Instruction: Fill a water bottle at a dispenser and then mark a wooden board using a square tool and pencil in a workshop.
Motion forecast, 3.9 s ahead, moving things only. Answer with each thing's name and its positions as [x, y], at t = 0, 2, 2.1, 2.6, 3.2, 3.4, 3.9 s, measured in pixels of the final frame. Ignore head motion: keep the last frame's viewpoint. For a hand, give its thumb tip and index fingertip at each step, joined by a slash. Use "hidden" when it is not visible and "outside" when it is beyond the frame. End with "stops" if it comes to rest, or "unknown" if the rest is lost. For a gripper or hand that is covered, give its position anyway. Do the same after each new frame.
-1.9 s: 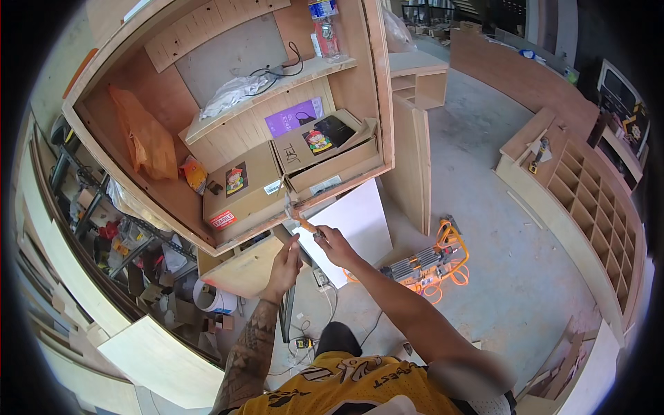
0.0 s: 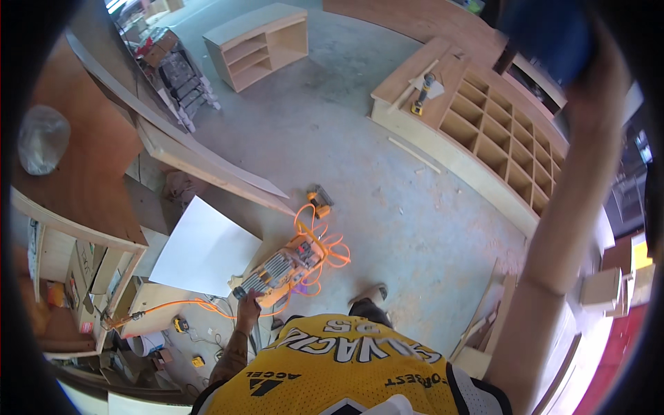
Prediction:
dark blue metal water bottle: [548, 36] [320, 12] [328, 7] [353, 10] outside outside outside
black bottle lid with loop handle: hidden [312, 5] [326, 0] [356, 5] outside outside outside
metal triangular square: [241, 294] [311, 13] [318, 9] [345, 11] outside outside hidden
left hand: [251, 286]/[263, 294] [302, 7]/[306, 8] [297, 13]/[300, 16] [306, 52]/[305, 57] [316, 29]/[315, 33] [312, 21]/[311, 24] [295, 13]/[294, 16]

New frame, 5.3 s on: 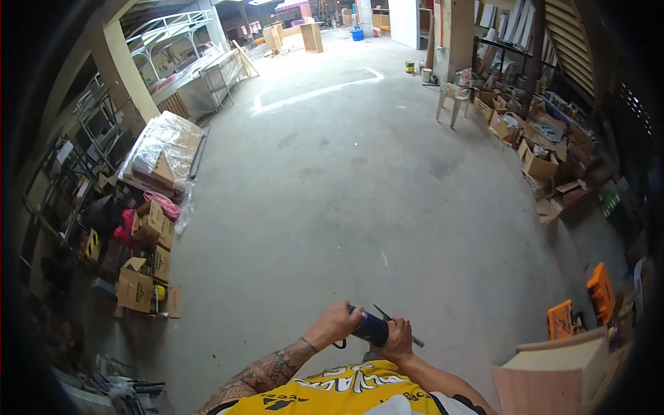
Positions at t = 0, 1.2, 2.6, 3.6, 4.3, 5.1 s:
dark blue metal water bottle: [371, 329] [364, 138] [353, 68] [331, 42] [324, 35] [341, 26]
black bottle lid with loop handle: [349, 316] [302, 131] [319, 67] [320, 48] hidden hidden
metal triangular square: [399, 327] hidden [353, 73] [325, 46] [323, 40] [323, 35]
left hand: [361, 307]/[349, 308] [302, 125]/[307, 133] [322, 65]/[322, 67] [323, 44]/[325, 47] [322, 38]/[323, 41] [323, 35]/[323, 36]
right hand: [375, 340]/[386, 321] [357, 137]/[368, 141] [351, 65]/[352, 71] [330, 40]/[330, 44] [324, 33]/[324, 37] [339, 26]/[342, 27]

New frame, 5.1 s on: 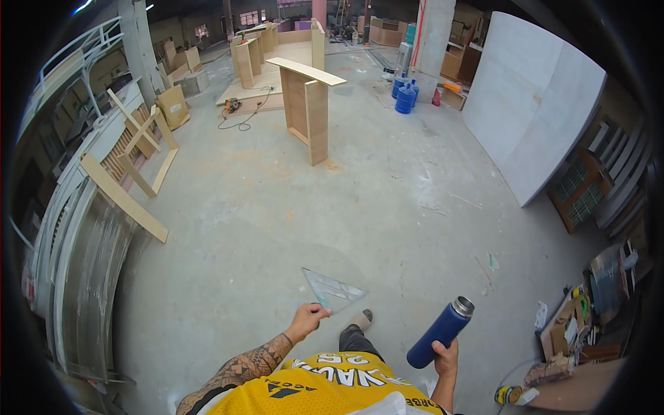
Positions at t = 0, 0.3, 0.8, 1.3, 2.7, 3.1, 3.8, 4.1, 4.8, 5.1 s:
dark blue metal water bottle: [440, 333] [418, 240] [413, 208] hidden [407, 98] [375, 57] [384, 55] [391, 55] [399, 59] [404, 62]
black bottle lid with loop handle: hidden [295, 243] [291, 118] hidden [284, 68] [355, 57] hidden hidden [407, 70] [394, 69]
metal triangular square: [330, 290] [300, 212] [306, 108] [319, 68] [301, 79] [301, 79] hidden hidden hidden hidden
left hand: [330, 308]/[327, 316] [305, 226]/[304, 234] [303, 118]/[297, 120] [313, 70]/[310, 74] [286, 67]/[280, 65] [354, 53]/[357, 57] [378, 54]/[378, 57] [392, 52]/[392, 53] [401, 60]/[400, 58] [405, 63]/[404, 61]
right hand: [436, 339]/[441, 324] [411, 243]/[418, 231] [406, 210]/[417, 200] [409, 207]/[418, 205] [403, 98]/[407, 98] [377, 58]/[372, 56] [382, 53]/[385, 55] [388, 57]/[393, 58] [410, 69]/[411, 72] [401, 70]/[399, 72]

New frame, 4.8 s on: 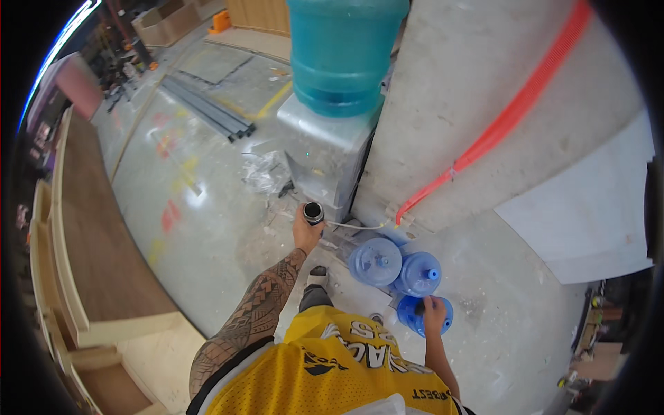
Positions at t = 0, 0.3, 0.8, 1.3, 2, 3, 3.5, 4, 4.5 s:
dark blue metal water bottle: [313, 216] [316, 188] stops
black bottle lid with loop handle: [420, 308] [419, 379] [399, 359] [397, 358] [393, 352] [345, 159] [302, 162] [287, 176] [390, 295]
left hand: [325, 220]/[307, 201] [326, 190]/[311, 176] [317, 183]/[313, 182] [313, 183]/[312, 182] [318, 179]/[318, 177] stops
right hand: [427, 295]/[430, 297] [433, 362]/[431, 370] [413, 347]/[413, 355] [410, 344]/[410, 350] [408, 337]/[406, 344] [351, 225]/[329, 211] [275, 235]/[266, 215] [258, 253]/[250, 229] [375, 296]/[378, 301]

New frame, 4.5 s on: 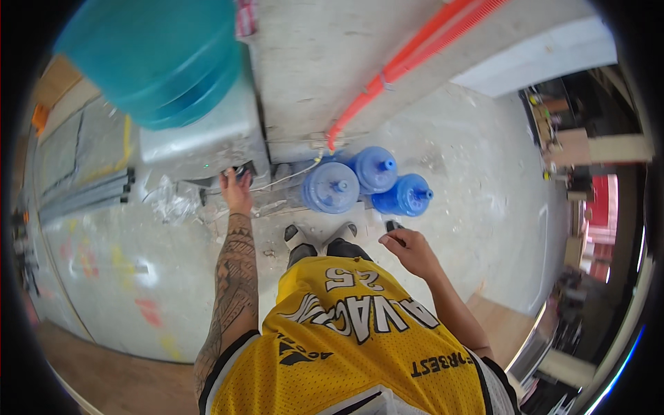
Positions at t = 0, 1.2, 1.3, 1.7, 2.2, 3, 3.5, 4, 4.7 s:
dark blue metal water bottle: [241, 174] [235, 166] [251, 166] [241, 173] stops
black bottle lid with loop handle: [394, 229] hidden hidden [385, 315] [358, 344] [349, 339] [352, 337] [352, 344] [363, 337]
left hand: [230, 167]/[224, 164] [237, 163]/[228, 152] [233, 156]/[234, 149] [225, 161]/[221, 158] [222, 158]/[222, 153] [221, 156]/[225, 152] [236, 162]/[226, 149] stops
right hand: [385, 241]/[386, 240] [391, 338]/[386, 342] [388, 341]/[383, 345] [389, 304]/[383, 308] [362, 329]/[357, 334] [358, 327]/[351, 329] [357, 324]/[353, 327] [361, 332]/[355, 334] [372, 324]/[366, 327]

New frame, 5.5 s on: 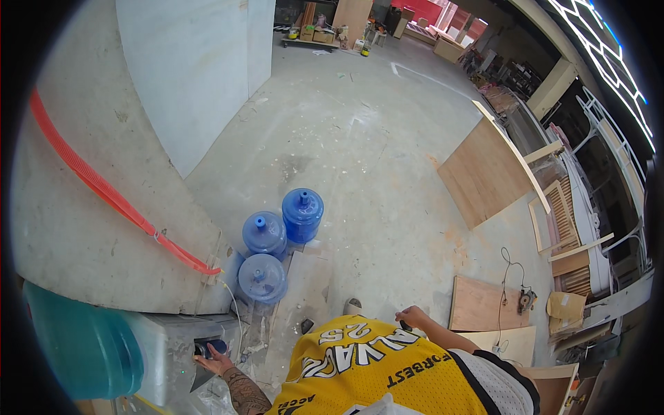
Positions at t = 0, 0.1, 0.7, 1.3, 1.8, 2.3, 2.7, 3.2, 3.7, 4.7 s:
black bottle lid with loop handle: [405, 324] [405, 325] [406, 327] [407, 326] [409, 324] [411, 322] [409, 329] [411, 337] [411, 336] [407, 326]
right hand: [396, 313]/[398, 318] [397, 313]/[398, 318] [397, 315]/[399, 320] [398, 314]/[399, 319] [398, 320]/[401, 325] [404, 313]/[405, 319] [402, 318]/[404, 325] [405, 326]/[406, 332] [405, 324]/[406, 331] [401, 317]/[401, 323]

